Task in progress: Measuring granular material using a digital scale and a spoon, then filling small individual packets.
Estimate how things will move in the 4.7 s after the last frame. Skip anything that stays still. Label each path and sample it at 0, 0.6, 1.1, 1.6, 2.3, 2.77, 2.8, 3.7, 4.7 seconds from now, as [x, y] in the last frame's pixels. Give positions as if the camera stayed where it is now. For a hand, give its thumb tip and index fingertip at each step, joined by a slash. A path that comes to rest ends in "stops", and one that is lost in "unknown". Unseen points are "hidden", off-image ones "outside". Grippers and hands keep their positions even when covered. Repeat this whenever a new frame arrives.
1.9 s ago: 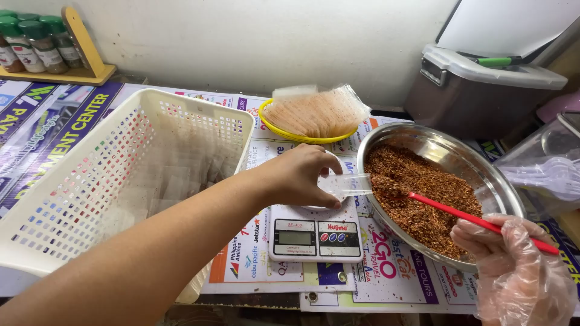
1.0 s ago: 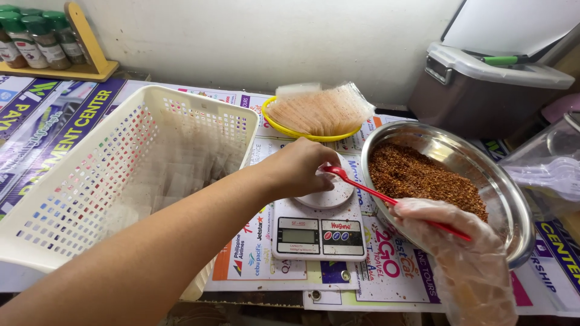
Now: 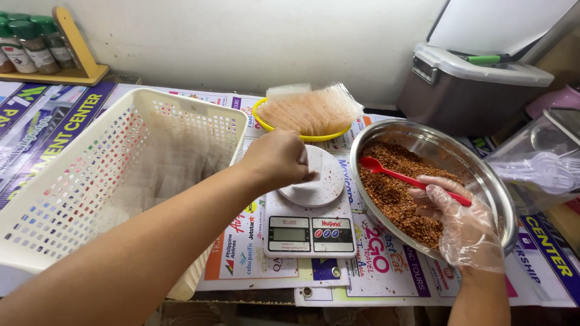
red plastic spoon: [413, 181] [414, 182] [414, 182] [413, 181] [423, 181] [423, 183] [423, 182] [421, 186] [404, 188]
small clear plastic packet: [310, 169] [319, 167] [313, 161] [310, 173] [306, 172] [313, 165] [315, 165] [321, 172] [330, 176]
left hand: [316, 177]/[289, 175] [341, 179]/[317, 168] [317, 151]/[316, 153] [318, 173]/[311, 167] [308, 167]/[294, 183] [320, 151]/[323, 165] [322, 149]/[323, 162] [305, 188]/[314, 179] [321, 187]/[327, 181]
right hand: [432, 192]/[423, 179] [434, 192]/[423, 180] [433, 192]/[422, 180] [424, 197]/[420, 181] [448, 194]/[437, 184] [451, 190]/[436, 181] [451, 191]/[436, 180] [460, 194]/[440, 186] [431, 203]/[420, 187]

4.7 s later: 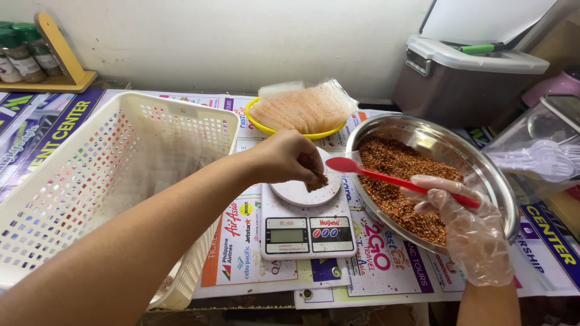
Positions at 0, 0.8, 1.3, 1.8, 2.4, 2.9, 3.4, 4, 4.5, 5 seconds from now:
red plastic spoon: [401, 183] [428, 181] [454, 167] [437, 170] [435, 172] [435, 173] [433, 172] [431, 174] [430, 181] [429, 175]
small clear plastic packet: [324, 174] [333, 179] [322, 161] [304, 169] [306, 167] [305, 164] [306, 150] [318, 155] [315, 175] [313, 151]
left hand: [316, 185]/[322, 179] [322, 186]/[323, 180] [325, 173]/[326, 159] [303, 168]/[309, 171] [308, 165]/[295, 161] [305, 161]/[309, 154] [296, 149]/[309, 107] [300, 162]/[304, 146] [305, 165]/[305, 167] [303, 158]/[296, 156]
right hand: [429, 197]/[417, 181] [471, 185]/[450, 182] [487, 182]/[478, 175] [457, 186]/[451, 175] [458, 188]/[451, 178] [456, 187]/[449, 176] [454, 186]/[448, 175] [449, 188]/[443, 176] [460, 178]/[444, 182] [452, 183]/[445, 175]

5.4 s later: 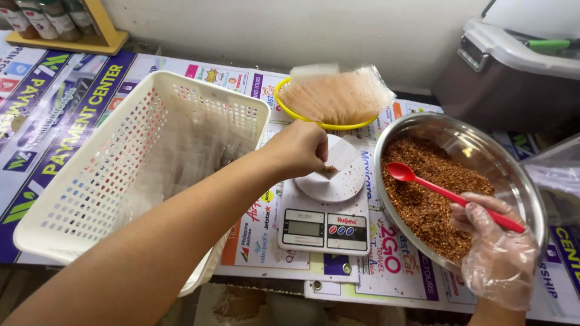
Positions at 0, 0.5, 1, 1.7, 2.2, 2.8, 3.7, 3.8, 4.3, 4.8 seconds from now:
small clear plastic packet: [333, 164] [334, 165] [338, 162] [343, 165] [325, 102] [164, 233] hidden hidden hidden hidden
left hand: [327, 172]/[319, 165] [335, 175]/[315, 169] [329, 165]/[328, 158] [331, 161]/[331, 159] [315, 101]/[312, 100] [131, 211]/[146, 221] [194, 252]/[207, 246] [182, 251]/[182, 241] [183, 257]/[170, 257] [184, 237]/[213, 214]

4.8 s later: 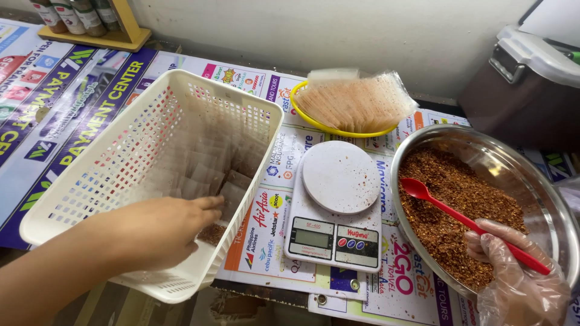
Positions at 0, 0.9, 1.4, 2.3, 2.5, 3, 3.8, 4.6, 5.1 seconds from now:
red plastic spoon: [471, 225] [477, 228] [475, 226] [513, 231] [482, 227] [483, 222] [456, 228] [454, 229] [552, 276]
small clear plastic packet: hidden hidden hidden [371, 157] [366, 163] [365, 167] [370, 192] [389, 200] [369, 186]
left hand: [186, 240]/[218, 217] [333, 106]/[342, 116] [324, 113]/[327, 115] [361, 176]/[370, 139] [366, 174]/[368, 158] [366, 170]/[364, 167] [369, 191]/[376, 181] [384, 223]/[392, 191] [368, 204]/[372, 175]
right hand: [488, 245]/[481, 224] [495, 248]/[489, 231] [496, 246]/[487, 230] [548, 257]/[529, 238] [510, 245]/[499, 232] [520, 239]/[501, 226] [502, 248]/[490, 236] [495, 240]/[487, 236] outside/[568, 281]

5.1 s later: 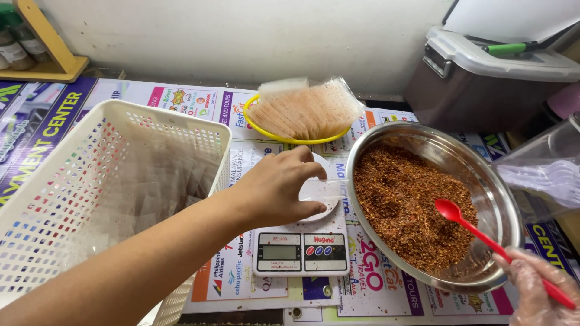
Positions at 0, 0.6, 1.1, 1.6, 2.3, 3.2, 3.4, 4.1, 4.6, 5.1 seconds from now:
red plastic spoon: [497, 248] [443, 246] [448, 248] [474, 239] [472, 240] [406, 226] [396, 231] [441, 209] [426, 211] [427, 214]
small clear plastic packet: [322, 192] [322, 189] [322, 187] [321, 184] [327, 189] [335, 197] [320, 198] [309, 179] [316, 174] [319, 188]
left hand: [323, 211]/[324, 180] [324, 205]/[326, 177] [318, 203]/[321, 177] [303, 203]/[311, 173] [308, 207]/[325, 176] [316, 222]/[332, 193] [315, 209]/[332, 183] [313, 179]/[314, 185] [313, 177]/[301, 180] [322, 182]/[300, 180]
right hand: [525, 264]/[510, 250] [471, 266]/[459, 268] [475, 265]/[466, 259] [503, 251]/[493, 243] [515, 265]/[504, 256] [435, 254]/[426, 228] [421, 255]/[411, 236] [466, 225]/[462, 212] [443, 230]/[439, 217] [453, 231]/[445, 218]

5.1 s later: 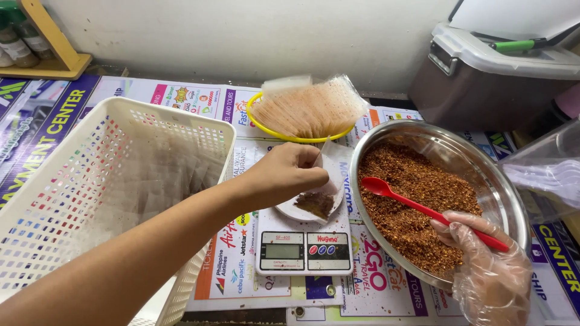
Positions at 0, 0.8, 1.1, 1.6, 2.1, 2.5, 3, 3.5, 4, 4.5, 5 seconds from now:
red plastic spoon: [431, 213] [431, 214] [432, 214] [431, 215] [431, 215] [432, 216] [469, 223] [477, 236] [479, 244] [437, 244] [437, 234]
small clear plastic packet: [322, 186] [313, 173] [318, 168] [314, 168] [320, 187] [329, 184] [344, 191] [343, 197] [345, 208] [346, 215] [345, 213]
left hand: [325, 180]/[303, 177] [311, 181]/[311, 146] [327, 168]/[326, 176] [316, 177]/[304, 188] [306, 196]/[297, 197] [329, 209]/[313, 202] [319, 215]/[324, 208] [315, 218]/[323, 211] [314, 217]/[325, 215] [313, 221]/[329, 221] [314, 224]/[329, 216]
right hand: [458, 230]/[449, 217] [457, 235]/[451, 219] [457, 232]/[450, 219] [456, 235]/[450, 217] [456, 233]/[450, 220] [457, 234]/[452, 218] [515, 240]/[499, 228] [521, 250]/[511, 236] [523, 259]/[514, 248] [475, 260]/[468, 246] [478, 239]/[470, 237]

